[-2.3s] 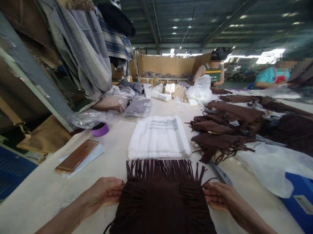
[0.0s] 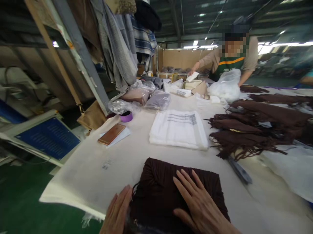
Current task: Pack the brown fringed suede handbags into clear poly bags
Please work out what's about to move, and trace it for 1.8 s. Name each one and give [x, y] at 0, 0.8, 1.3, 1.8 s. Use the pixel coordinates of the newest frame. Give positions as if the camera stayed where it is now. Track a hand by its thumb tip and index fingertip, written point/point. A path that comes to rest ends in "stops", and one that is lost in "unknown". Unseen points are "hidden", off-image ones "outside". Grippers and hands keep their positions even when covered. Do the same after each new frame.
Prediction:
brown fringed suede handbag: [177, 198] [177, 180] [179, 179] [181, 178]
left hand: [136, 225]/[128, 195] [131, 187]/[129, 170] unknown
right hand: [178, 208]/[174, 179] [174, 194]/[170, 176] unknown

